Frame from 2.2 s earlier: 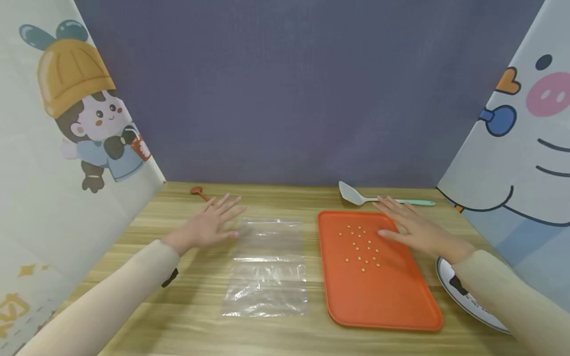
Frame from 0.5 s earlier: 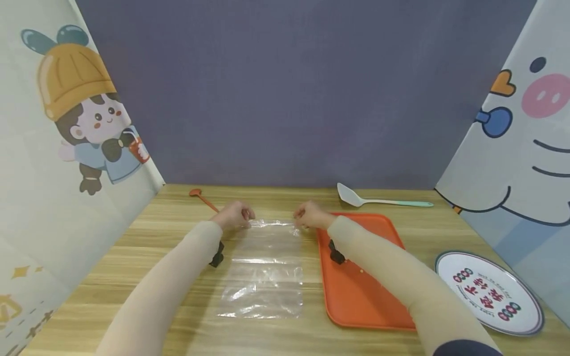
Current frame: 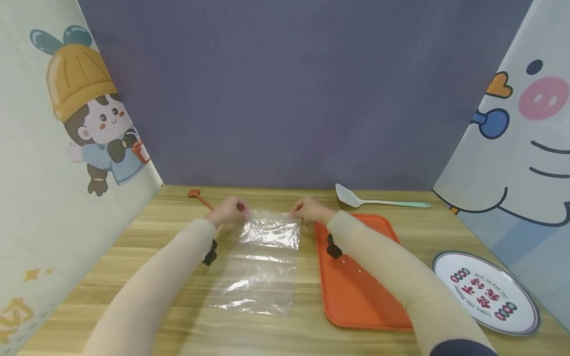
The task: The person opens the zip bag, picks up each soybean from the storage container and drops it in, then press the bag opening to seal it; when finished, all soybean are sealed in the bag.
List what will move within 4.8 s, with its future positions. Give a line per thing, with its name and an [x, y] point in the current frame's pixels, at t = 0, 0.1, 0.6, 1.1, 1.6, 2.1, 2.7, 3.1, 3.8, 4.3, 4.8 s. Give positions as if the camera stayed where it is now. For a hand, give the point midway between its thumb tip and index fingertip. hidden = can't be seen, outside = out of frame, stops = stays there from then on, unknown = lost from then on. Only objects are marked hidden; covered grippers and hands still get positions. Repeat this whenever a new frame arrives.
clear plastic zip bag: [261, 262] [261, 258] [277, 246] [298, 225] [296, 227] [299, 228] [299, 229] [297, 232] [302, 231] [307, 232] [307, 233]
left hand: [249, 218] [250, 214] [279, 200] [296, 184] [292, 187] [297, 192] [297, 193] [293, 195] [302, 209] [317, 220] [314, 212]
right hand: [293, 218] [292, 215] [300, 202] [311, 185] [304, 186] [297, 191] [297, 194] [296, 196] [296, 192] [300, 187] [302, 187]

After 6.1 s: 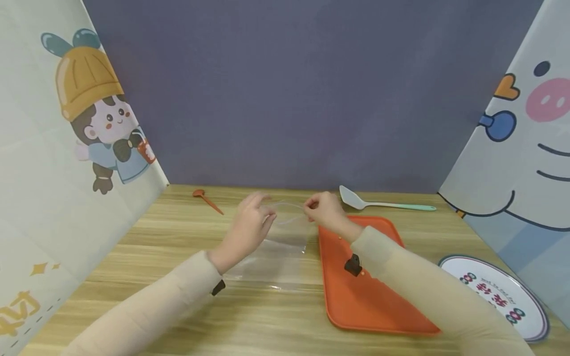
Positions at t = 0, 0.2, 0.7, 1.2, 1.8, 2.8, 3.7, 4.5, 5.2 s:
small yellow soybean: hidden hidden hidden hidden hidden [360, 233] [351, 213] [295, 207] hidden
left hand: [278, 216] [269, 214] [257, 213] [258, 226] [264, 227] [268, 225] stops
right hand: [306, 210] [305, 211] [308, 207] [308, 224] [329, 212] [363, 233] [353, 215] [298, 208] [306, 205]

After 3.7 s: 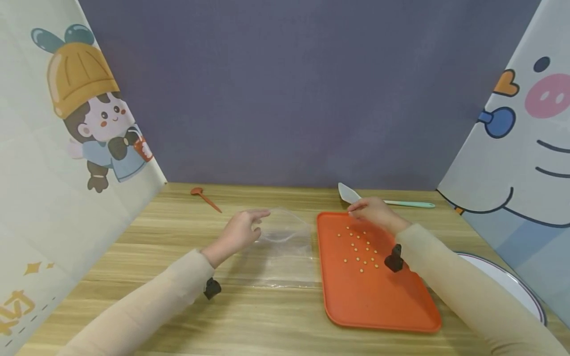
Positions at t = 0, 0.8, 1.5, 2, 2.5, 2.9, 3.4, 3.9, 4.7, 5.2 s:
small yellow soybean: [349, 211] [293, 205] hidden hidden hidden hidden hidden hidden hidden hidden
small yellow soybean: [364, 232] [364, 232] [364, 232] [364, 232] [364, 232] [364, 232] [364, 234] [369, 227] [349, 206] [319, 201]
right hand: [352, 213] [296, 206] [303, 203] [345, 211] [370, 227] [367, 234] [368, 236] [371, 228] [352, 207] [321, 203]

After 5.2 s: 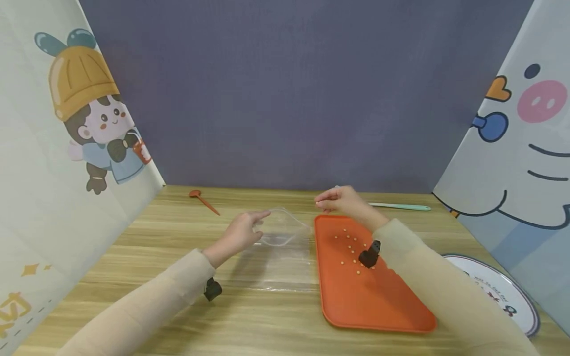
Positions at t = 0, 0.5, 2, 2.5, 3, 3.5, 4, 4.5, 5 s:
clear plastic zip bag: [278, 252] [278, 252] [277, 252] [285, 246] [288, 245] [287, 245] [288, 246] [288, 246] [283, 250]
small yellow soybean: [316, 203] [287, 208] hidden hidden hidden hidden hidden hidden hidden
small yellow soybean: [345, 230] [345, 230] [345, 230] [345, 230] [354, 221] [355, 216] [336, 202] [307, 199] [289, 208]
left hand: [268, 224] [269, 223] [265, 223] [271, 220] [275, 219] [273, 219] [276, 219] [278, 218] [275, 221]
right hand: [318, 204] [289, 208] [350, 225] [352, 227] [357, 223] [357, 217] [338, 203] [308, 200] [291, 208]

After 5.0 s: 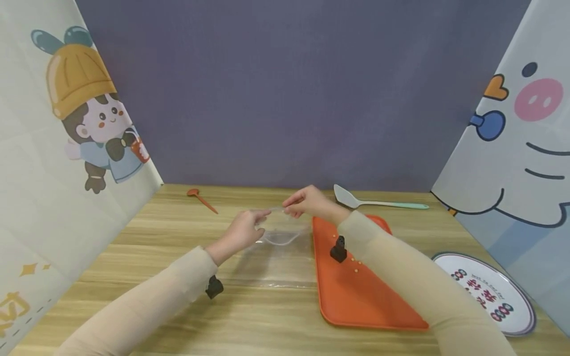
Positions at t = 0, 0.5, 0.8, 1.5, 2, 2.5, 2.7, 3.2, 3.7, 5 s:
small yellow soybean: [354, 235] [354, 235] [354, 235] [354, 235] [354, 235] [357, 233] [355, 227] [332, 206] [296, 204] hidden
right hand: [286, 209] [302, 207] [326, 207] [359, 230] [358, 239] [359, 235] [358, 227] [334, 208] [297, 205] [327, 211]

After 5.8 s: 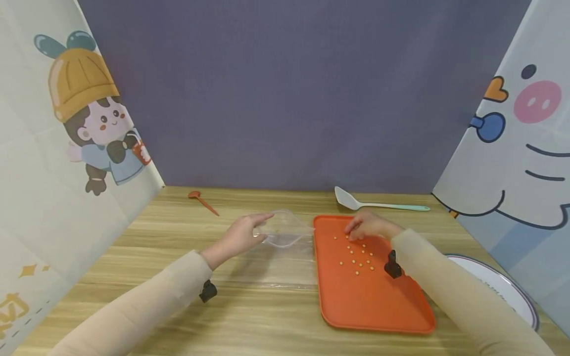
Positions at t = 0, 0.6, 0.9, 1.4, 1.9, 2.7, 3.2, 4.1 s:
small yellow soybean: [346, 236] [347, 236] [350, 233] [337, 217] [310, 213] hidden hidden hidden
right hand: [352, 237] [351, 237] [353, 231] [339, 218] [312, 215] [300, 212] [332, 224] [336, 239]

